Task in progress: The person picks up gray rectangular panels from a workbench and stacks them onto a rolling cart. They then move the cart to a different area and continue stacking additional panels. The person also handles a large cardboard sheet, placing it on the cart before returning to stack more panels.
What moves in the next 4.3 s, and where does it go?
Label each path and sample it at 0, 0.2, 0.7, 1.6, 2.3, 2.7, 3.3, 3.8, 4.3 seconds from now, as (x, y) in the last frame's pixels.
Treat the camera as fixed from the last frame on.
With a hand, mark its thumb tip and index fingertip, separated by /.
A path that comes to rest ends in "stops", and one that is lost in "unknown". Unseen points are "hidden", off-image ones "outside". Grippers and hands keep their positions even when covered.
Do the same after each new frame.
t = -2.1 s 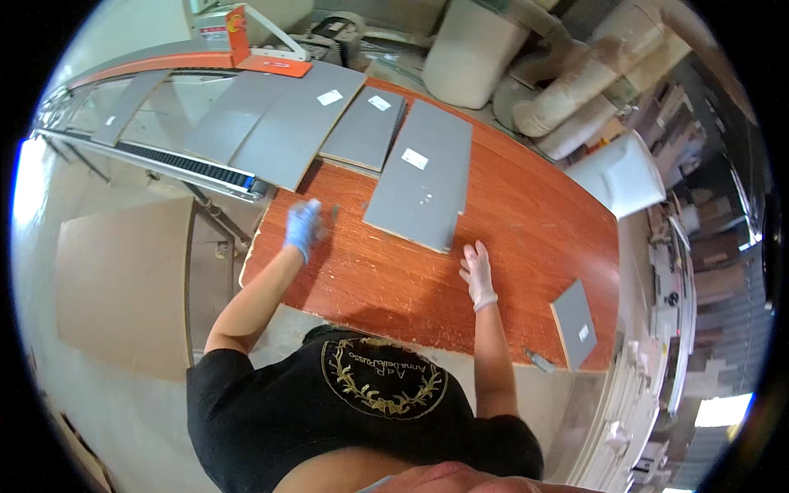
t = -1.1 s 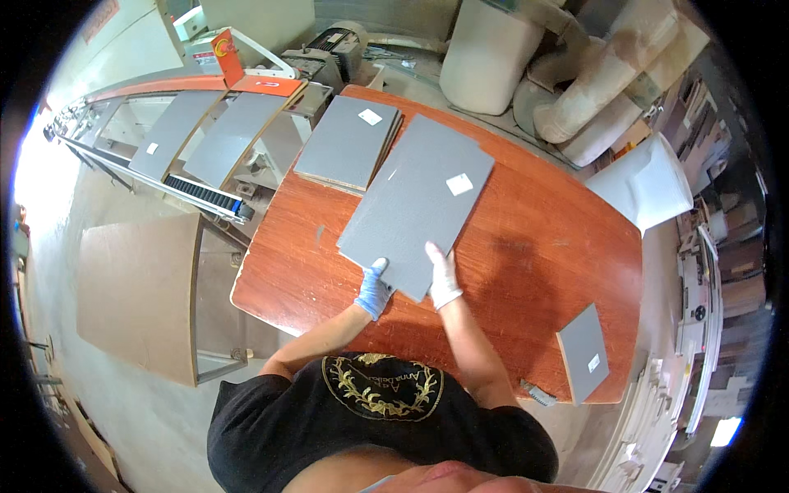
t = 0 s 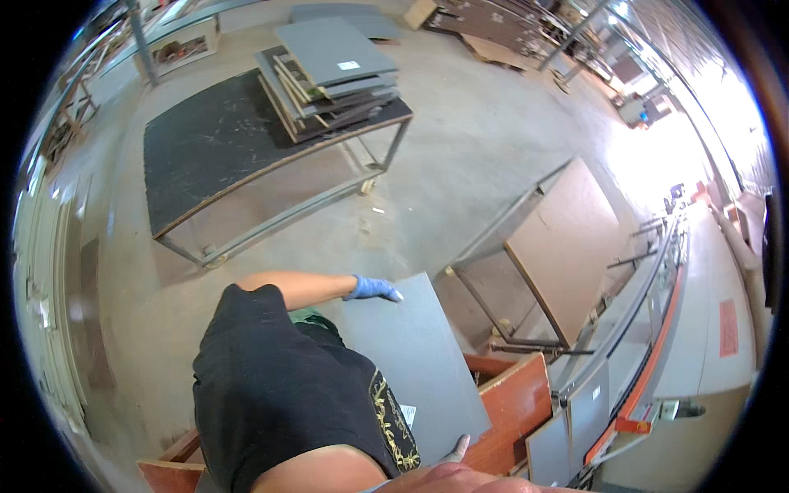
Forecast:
gray rectangular panel: (413, 364) (376, 311) (256, 170) hidden hidden hidden hidden hidden hidden
long gray panel: (549, 454) hidden hidden (526, 453) (469, 483) stops
large gray panel: (589, 413) (589, 413) (589, 413) (589, 413) (585, 463) (569, 462) (523, 414) (544, 432) (566, 445)
large gray panel: (682, 324) (682, 324) (682, 324) (682, 324) (682, 324) (682, 324) (580, 432) (558, 432) (520, 423)
left hand: (402, 299)/(399, 303) (342, 240)/(344, 251) (243, 131)/(241, 121) (487, 361)/(500, 349) (547, 406)/(542, 405) (507, 387)/(505, 383) (470, 333)/(467, 330) (502, 344)/(494, 345) (487, 353)/(474, 348)
right hand: (469, 434)/(460, 420) (455, 370)/(441, 358) (294, 209)/(290, 218) (518, 449)/(514, 444) (455, 485)/(445, 488) (474, 489)/outside (542, 423)/(535, 426) (505, 432)/(502, 432) (473, 447)/(482, 462)

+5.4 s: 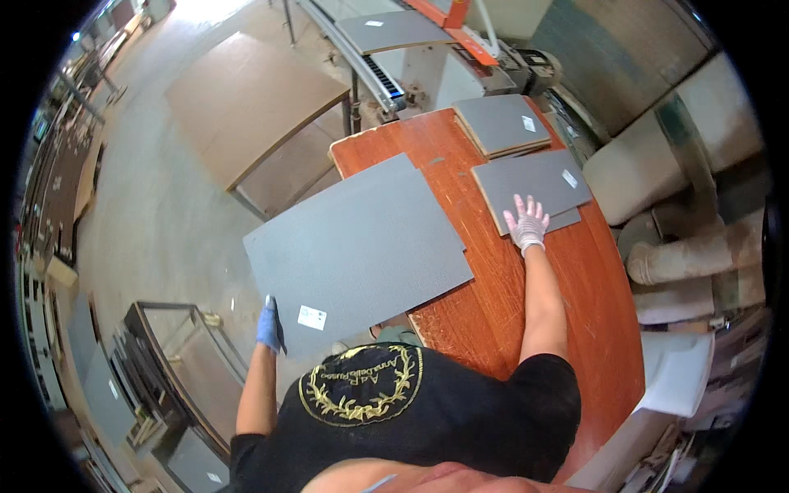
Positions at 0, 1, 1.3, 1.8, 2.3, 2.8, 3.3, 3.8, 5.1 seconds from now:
long gray panel: (531, 190) hidden hidden (80, 319) (130, 292) (142, 284) (156, 282) (170, 279) (170, 375)
large gray panel: (364, 265) (145, 333) (77, 355) hidden hidden hidden hidden hidden hidden
large gray panel: (355, 253) (121, 328) (74, 352) hidden hidden hidden hidden hidden hidden
large gray panel: (394, 30) (394, 30) (394, 30) (394, 30) (394, 30) (167, 171) (212, 272) (246, 404) (244, 418)
stack of small gray panels: (502, 123) (502, 123) (502, 123) (502, 123) (502, 123) (502, 123) (502, 123) (167, 214) (116, 303)
left hand: (270, 299)/(282, 296) (135, 302)/(140, 306) (91, 359)/(89, 351) (83, 368)/(78, 360) (100, 242)/(102, 244) (120, 219)/(123, 223) (116, 310)/(120, 313) (153, 206)/(166, 192) (102, 286)/(120, 289)
right hand: (507, 214)/(520, 196) (186, 355)/(199, 358) (100, 374)/(108, 373) (96, 337)/(97, 334) (142, 315)/(162, 330) (148, 306)/(162, 317) (129, 307)/(139, 304) (158, 410)/(168, 414) (151, 403)/(168, 416)

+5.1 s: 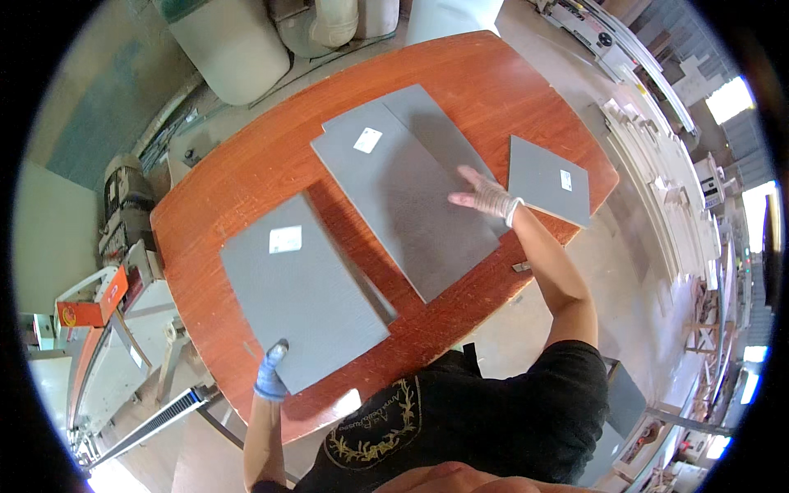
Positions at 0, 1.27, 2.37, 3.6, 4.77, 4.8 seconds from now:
long gray panel: (401, 200) (369, 262) (421, 242) (405, 353) (496, 399) (502, 405)
large gray panel: (441, 154) (441, 154) (405, 188) (397, 315) (490, 382) (496, 389)
stack of small gray panels: (302, 293) (354, 218) (406, 210) (385, 372) (507, 428) (513, 433)
narrow gray strip: (128, 339) (135, 361) (470, 201) (441, 353) (542, 389) (546, 396)
utility knife: (523, 266) (523, 266) (523, 266) (543, 214) hidden hidden
left hand: (286, 352)/(297, 328) (150, 368)/(154, 360) (414, 270)/(377, 259) (455, 423)/(448, 411) (547, 407)/(540, 406) (554, 409)/(548, 408)
right hand: (458, 195)/(462, 174) (418, 237)/(427, 209) (469, 213)/(469, 194) (544, 219)/(534, 204) (449, 394)/(446, 392) (457, 409)/(456, 406)

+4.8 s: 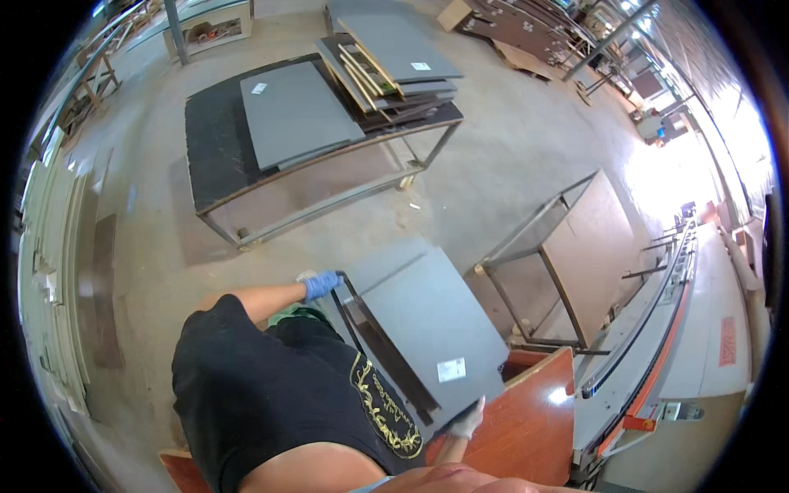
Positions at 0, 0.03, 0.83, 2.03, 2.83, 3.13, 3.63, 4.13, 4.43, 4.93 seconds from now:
black-topped rolling cart: (314, 123) (314, 123) (314, 123) (323, 138) (333, 134) (339, 125) (400, 122) (421, 111) (427, 102) (495, 80)
long gray panel: (413, 339) (408, 327) (299, 124) (280, 103) hidden hidden hidden hidden hidden hidden
large gray panel: (401, 345) (396, 333) (295, 137) (270, 110) hidden hidden hidden hidden hidden hidden
stack of small gray panels: (434, 323) (429, 312) (297, 81) (492, 71) stops
narrow gray strip: (385, 357) (379, 345) (263, 112) (256, 81) (256, 81) (256, 81) (256, 81) (256, 81) (256, 81) hidden
left hand: (345, 282)/(347, 281) (334, 269)/(336, 268) (284, 87)/(273, 73) (198, 131)/(198, 108) (208, 134)/(209, 113) (216, 128)/(216, 109) (299, 106)/(297, 89) (339, 90)/(333, 72) (343, 92)/(339, 76) (274, 167)/(279, 154)
right hand: (484, 397)/(474, 386) (482, 380)/(470, 369) (321, 159)/(322, 162) (223, 191)/(226, 206) (246, 210)/(245, 230) (254, 197)/(251, 217) (327, 174)/(323, 192) (364, 148)/(363, 160) (365, 148)/(368, 157) (427, 299)/(421, 321)

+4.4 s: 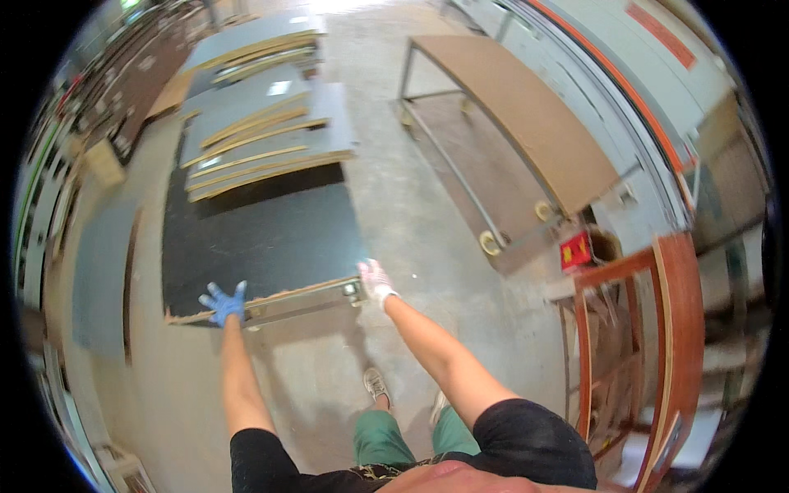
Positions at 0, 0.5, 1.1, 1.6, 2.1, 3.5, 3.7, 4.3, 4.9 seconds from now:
black-topped rolling cart: (256, 166) (265, 64) stops
brown-topped rolling cart: (524, 108) (524, 108) (562, 139) (566, 201) (569, 333) (507, 482) (478, 484) (479, 407) hidden
left hand: (247, 283)/(213, 284) (356, 402)/(329, 393) (392, 398)/(379, 402) (343, 366)/(339, 365) (415, 320)/(406, 324) (399, 417)/(417, 424) (402, 429)/(397, 431) (283, 337)/(274, 325) (217, 149)/(208, 132)
right hand: (364, 266)/(370, 264) (547, 232)/(555, 244) (549, 216)/(542, 217) (497, 291)/(494, 289) (460, 439)/(456, 433) outside outside (386, 395)/(385, 398) (338, 149)/(349, 151)

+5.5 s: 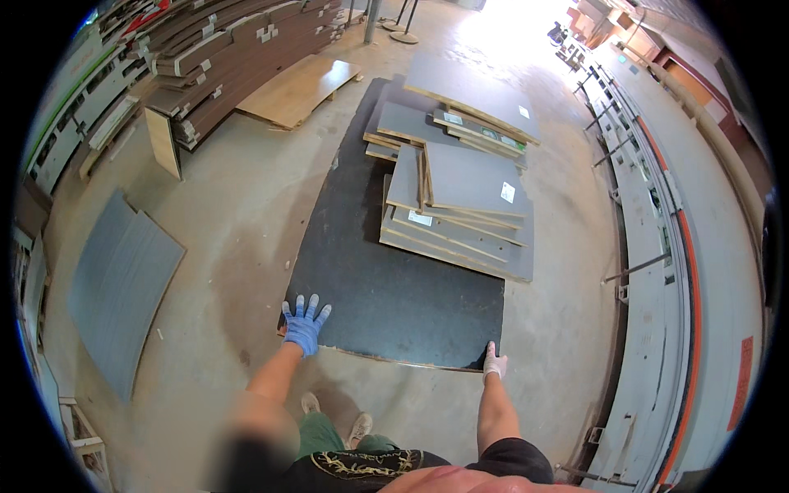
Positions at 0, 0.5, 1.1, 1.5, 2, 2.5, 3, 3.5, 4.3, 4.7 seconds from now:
black-topped rolling cart: (413, 216) (429, 159) (455, 99) (467, 78) (482, 55) (490, 45) (498, 36) (502, 31) (506, 17) (519, 28)
left hand: (316, 343)/(326, 306) (343, 246)/(357, 210) (388, 136)/(400, 114) (416, 90)/(424, 77) (443, 62)/(448, 53) (457, 45)/(460, 39) (470, 32)/(472, 28) (479, 25)/(481, 23) (485, 8)/(488, 8) (497, 19)/(499, 17)
right hand: (488, 345)/(499, 358) (501, 275)/(505, 292) (508, 184)/(506, 194) (511, 138)/(509, 151) (518, 97)/(516, 106) (519, 73)/(517, 81) (520, 58)/(519, 64) (522, 51)/(520, 56) (519, 31)/(518, 36) (530, 39)/(531, 44)

